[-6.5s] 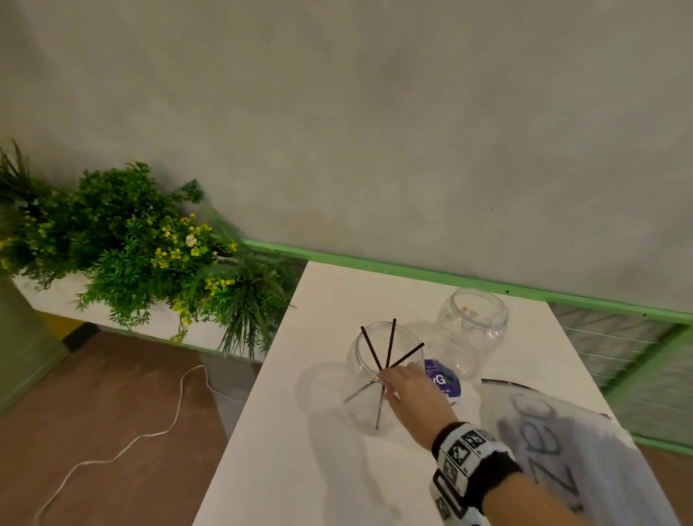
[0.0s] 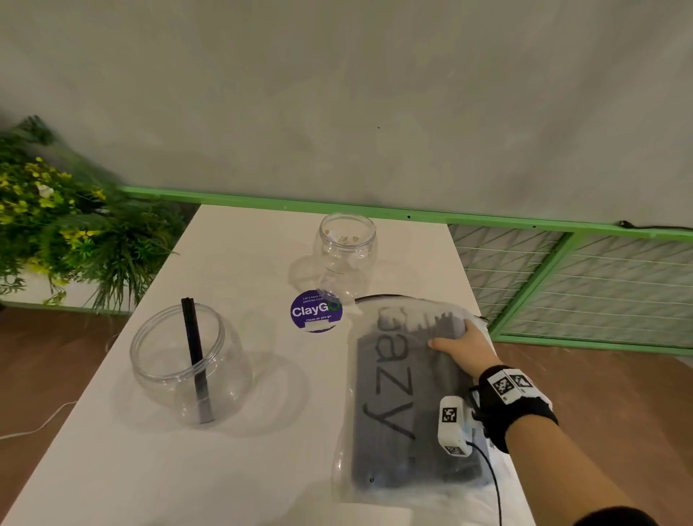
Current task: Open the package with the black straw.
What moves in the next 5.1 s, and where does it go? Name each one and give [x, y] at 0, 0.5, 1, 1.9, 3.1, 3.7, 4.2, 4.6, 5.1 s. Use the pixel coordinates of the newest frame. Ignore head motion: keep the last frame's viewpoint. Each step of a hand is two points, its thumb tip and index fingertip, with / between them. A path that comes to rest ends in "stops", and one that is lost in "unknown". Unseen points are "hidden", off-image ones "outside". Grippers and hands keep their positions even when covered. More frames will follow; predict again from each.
frosted zip bag of black straws: hidden [321, 388] [228, 402] [255, 378] [231, 399] [241, 410] [243, 416] [230, 428] [240, 431]

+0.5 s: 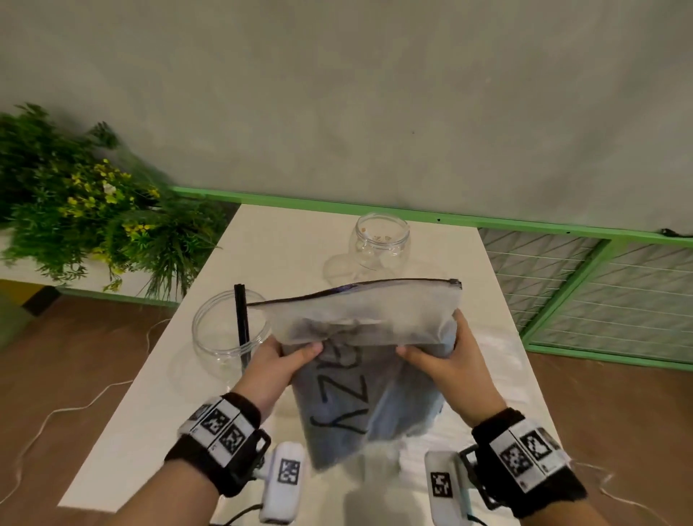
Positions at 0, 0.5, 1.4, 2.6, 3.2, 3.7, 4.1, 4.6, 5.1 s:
frosted zip bag of black straws: [363, 369] [283, 373] [308, 352] [289, 368] [299, 377] [302, 380] [291, 390] [295, 396] [297, 394]
left hand: [328, 351]/[315, 333] [207, 333]/[207, 336] [293, 286]/[300, 261] [147, 313]/[148, 312] [273, 317]/[263, 294] [285, 326]/[290, 324] [289, 341]/[297, 316] [301, 353]/[302, 342] [288, 362]/[287, 330]
right hand: [399, 356]/[421, 319] [336, 327]/[352, 326] [372, 274]/[372, 276] [396, 276]/[397, 277] [384, 280]/[381, 286] [380, 279]/[378, 277] [330, 308]/[332, 320] [345, 341]/[332, 342] [308, 349]/[328, 366]

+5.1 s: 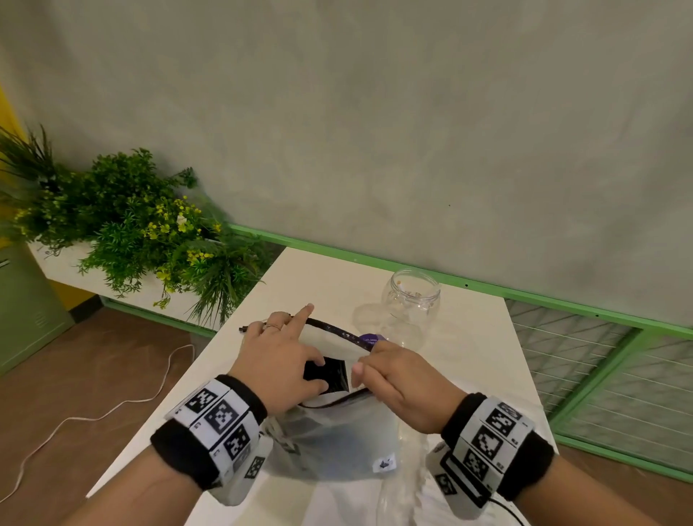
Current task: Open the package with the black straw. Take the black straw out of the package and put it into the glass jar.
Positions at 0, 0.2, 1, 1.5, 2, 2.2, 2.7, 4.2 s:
frosted zip bag of black straws: [336, 412] [333, 413] [332, 421] [324, 424] [317, 431] [323, 435] [331, 447] [326, 442]
left hand: [329, 384]/[330, 357] [315, 372]/[309, 336] [302, 348]/[313, 333] [303, 373]/[317, 335] [302, 414]/[312, 354] [307, 415]/[314, 360] [317, 398]/[322, 388] [311, 403]/[311, 394]
right hand: [355, 368]/[366, 391] [357, 378]/[346, 367] [357, 408]/[348, 372] [352, 403]/[358, 391] [352, 419]/[345, 395] [366, 422]/[343, 383] [339, 447]/[339, 372] [364, 406]/[359, 387]

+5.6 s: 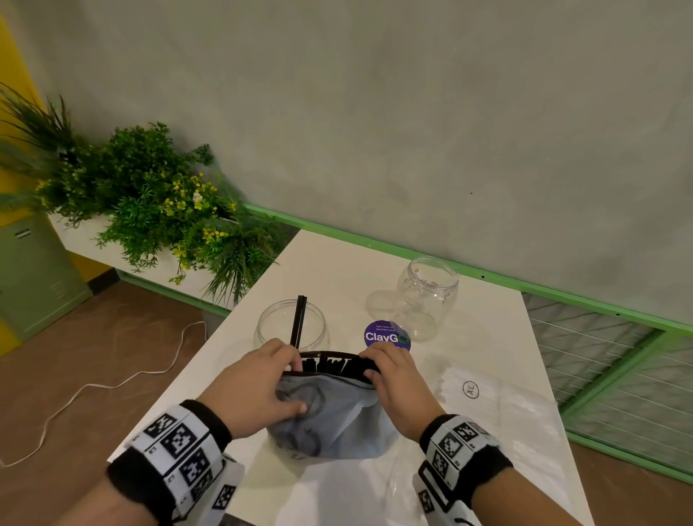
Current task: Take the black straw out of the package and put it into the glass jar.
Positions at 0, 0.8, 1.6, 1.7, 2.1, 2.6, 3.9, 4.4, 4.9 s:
frosted zip bag of black straws: [334, 410] [334, 422] [333, 419] [337, 418] [329, 420] [330, 424] [327, 432] [328, 427] [341, 417]
left hand: [309, 404]/[302, 372] [322, 396]/[321, 370] [308, 376]/[317, 358] [317, 371]/[324, 358] [320, 416]/[317, 383] [318, 440]/[315, 407] [329, 414]/[336, 373] [327, 408]/[336, 368] [328, 398]/[333, 368]
right hand: [368, 370]/[357, 359] [328, 396]/[323, 342] [318, 389]/[325, 367] [331, 368]/[335, 361] [338, 387]/[344, 374] [354, 443]/[350, 418] [335, 420]/[340, 396] [339, 405]/[344, 386] [387, 367]/[379, 348]

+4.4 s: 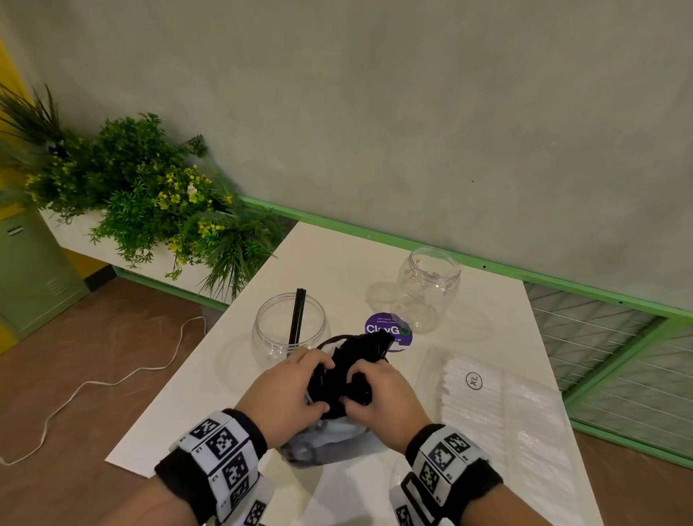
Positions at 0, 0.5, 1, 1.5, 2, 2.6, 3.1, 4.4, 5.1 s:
frosted zip bag of black straws: [330, 423] [344, 413] [329, 420] [335, 418] [328, 424] [341, 416] [340, 416] [319, 422] [315, 422]
left hand: [329, 403]/[337, 363] [329, 394]/[334, 362] [323, 397]/[335, 366] [324, 396]/[330, 366] [321, 397]/[327, 368] [323, 393]/[321, 371] [324, 390]/[323, 371] [320, 386]/[310, 374] [291, 395]/[293, 384]
right hand: [341, 400]/[346, 381] [390, 360]/[381, 341] [338, 402]/[333, 375] [360, 380]/[355, 373] [336, 397]/[340, 382] [383, 363]/[373, 348] [361, 370]/[374, 350] [326, 438]/[324, 405] [346, 431]/[335, 419]

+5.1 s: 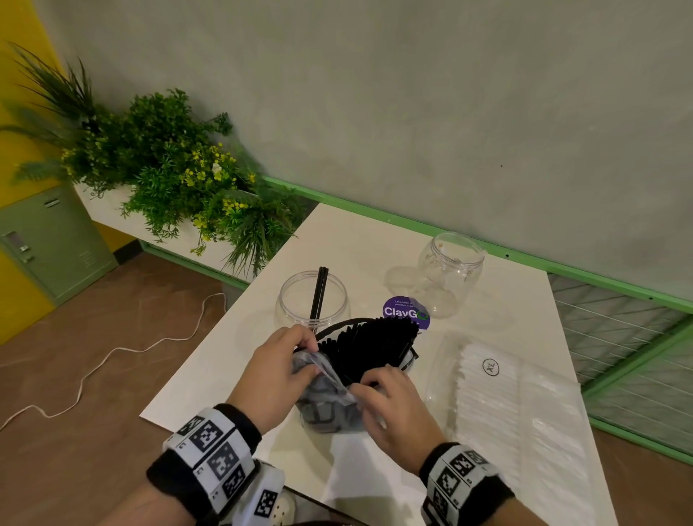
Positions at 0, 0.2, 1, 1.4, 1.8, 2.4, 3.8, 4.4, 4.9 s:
frosted zip bag of black straws: [336, 393] [338, 391] [345, 398] [342, 407] [342, 411] [366, 402] [350, 402] [360, 394] [346, 395]
left hand: [314, 366]/[317, 354] [314, 362]/[318, 355] [317, 379]/[345, 337] [333, 384]/[351, 332] [333, 388]/[354, 334] [331, 384]/[351, 332] [341, 363]/[343, 330] [338, 356]/[341, 333] [334, 374]/[340, 326]
right hand: [364, 403]/[354, 391] [359, 388]/[358, 395] [358, 386]/[354, 363] [345, 402]/[348, 373] [343, 404]/[351, 382] [400, 351]/[431, 309] [356, 371]/[356, 363] [398, 361]/[417, 322] [345, 401]/[347, 378]

